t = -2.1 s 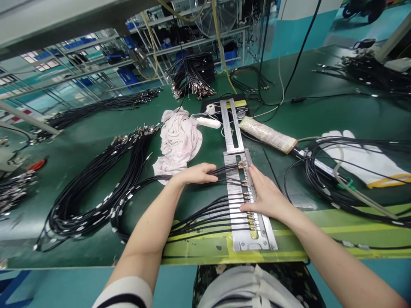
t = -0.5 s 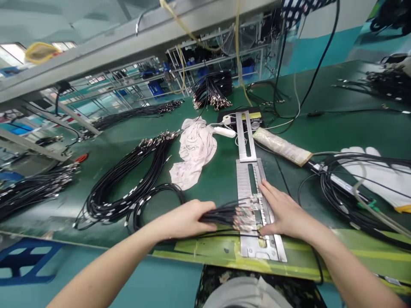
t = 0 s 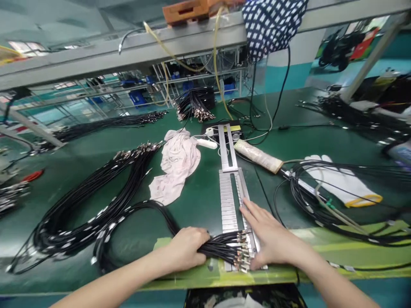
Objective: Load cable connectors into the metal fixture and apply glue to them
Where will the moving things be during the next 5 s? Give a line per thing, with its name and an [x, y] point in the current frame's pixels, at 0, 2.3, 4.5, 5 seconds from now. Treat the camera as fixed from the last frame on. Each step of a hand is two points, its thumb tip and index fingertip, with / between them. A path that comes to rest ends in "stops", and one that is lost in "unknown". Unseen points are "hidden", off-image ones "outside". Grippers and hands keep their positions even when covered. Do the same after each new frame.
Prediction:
bundle of black cables with metal connectors: [125, 227] [274, 97] stops
left hand: [200, 252]/[203, 251] [219, 204]/[218, 192] [63, 197]/[79, 202] [73, 198]/[88, 204]
right hand: [253, 267]/[241, 204] [293, 114]/[291, 115] unknown

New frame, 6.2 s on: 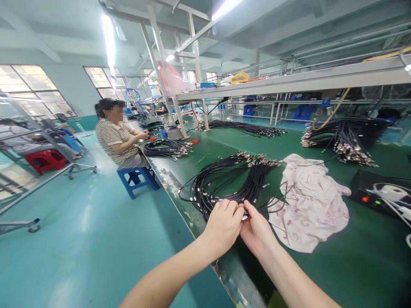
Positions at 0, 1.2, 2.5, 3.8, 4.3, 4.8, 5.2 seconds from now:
bundle of black cables with metal connectors: [236, 210] [259, 246] [260, 234] [262, 295] outside outside outside
left hand: [241, 223]/[244, 217] [238, 154]/[240, 158] [221, 134]/[226, 139] [227, 154]/[225, 166] [292, 216]/[286, 228] unknown
right hand: [243, 198]/[244, 203] [307, 221]/[287, 214] [375, 225]/[359, 217] [344, 257]/[321, 241] outside unknown

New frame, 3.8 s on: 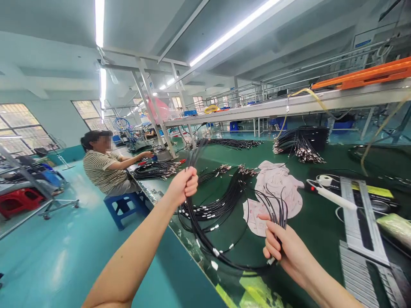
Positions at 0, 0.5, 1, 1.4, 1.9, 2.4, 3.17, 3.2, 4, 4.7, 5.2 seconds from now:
bundle of black cables with metal connectors: [217, 252] [244, 269] [266, 262] [256, 258] [247, 251] [255, 245] [237, 246] [236, 245] [212, 245] [205, 241] [203, 237]
left hand: [195, 165]/[195, 174] [247, 205]/[245, 214] [290, 278]/[271, 261] [341, 306]/[322, 300] outside outside/[384, 297] [359, 230]/[345, 236] [367, 230]/[353, 235] [321, 199]/[327, 199] [317, 189]/[326, 199] [271, 166]/[275, 168]
right hand: [263, 218]/[259, 215] outside outside/[287, 260] outside [384, 269]/[359, 268] outside [395, 244]/[367, 240] [393, 247]/[363, 241] [323, 184]/[306, 177] [304, 185]/[300, 194] [313, 178]/[302, 174]

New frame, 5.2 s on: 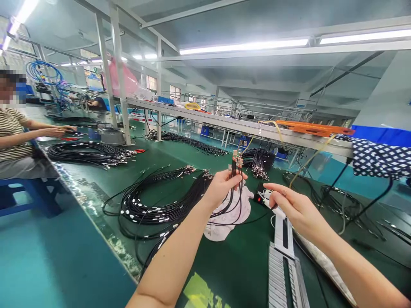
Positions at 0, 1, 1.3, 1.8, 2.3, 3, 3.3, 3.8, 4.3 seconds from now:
bundle of black cables with metal connectors: [161, 244] [170, 244] [173, 244] [183, 252] [194, 244] [185, 253] [198, 249] [181, 259] [179, 256]
left hand: [244, 176]/[246, 178] [276, 204]/[276, 211] [297, 230]/[293, 244] [322, 254]/[308, 273] [295, 284]/[289, 286] outside [269, 266]/[259, 269] [252, 238]/[249, 240] [254, 233]/[250, 238]
right hand: [272, 191]/[263, 187] [271, 192]/[274, 208] [289, 205]/[285, 183] [299, 229]/[283, 222] [302, 274]/[289, 265] [330, 287]/[320, 281] [384, 295]/[384, 283] [266, 224]/[256, 224] [256, 222]/[251, 221]

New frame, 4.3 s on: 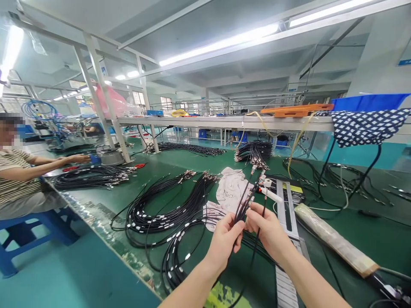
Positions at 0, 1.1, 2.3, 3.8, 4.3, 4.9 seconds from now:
bundle of black cables with metal connectors: [177, 252] [183, 250] [188, 252] [187, 255] [188, 254] [205, 260]
left hand: [246, 220]/[244, 226] [250, 227]/[240, 235] [230, 196]/[225, 214] [306, 288]/outside [302, 288]/[299, 292] outside
right hand: [246, 209]/[243, 210] [274, 200]/[268, 202] [284, 219]/[273, 223] [295, 270]/[281, 260] [325, 290]/[315, 281] [324, 307]/outside

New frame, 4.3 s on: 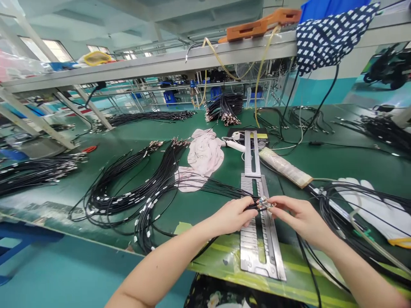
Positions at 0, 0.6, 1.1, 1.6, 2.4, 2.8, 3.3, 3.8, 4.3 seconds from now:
bundle of black cables with metal connectors: [145, 221] [160, 221] [198, 226] [171, 206] [158, 198] [159, 192] stops
left hand: [255, 212]/[253, 215] [262, 223]/[260, 227] [245, 249]/[237, 241] [203, 216]/[191, 214] [240, 186]/[240, 186] [244, 185]/[242, 190] [238, 175]/[236, 181] stops
right hand: [271, 209]/[266, 204] [269, 220]/[273, 222] unknown

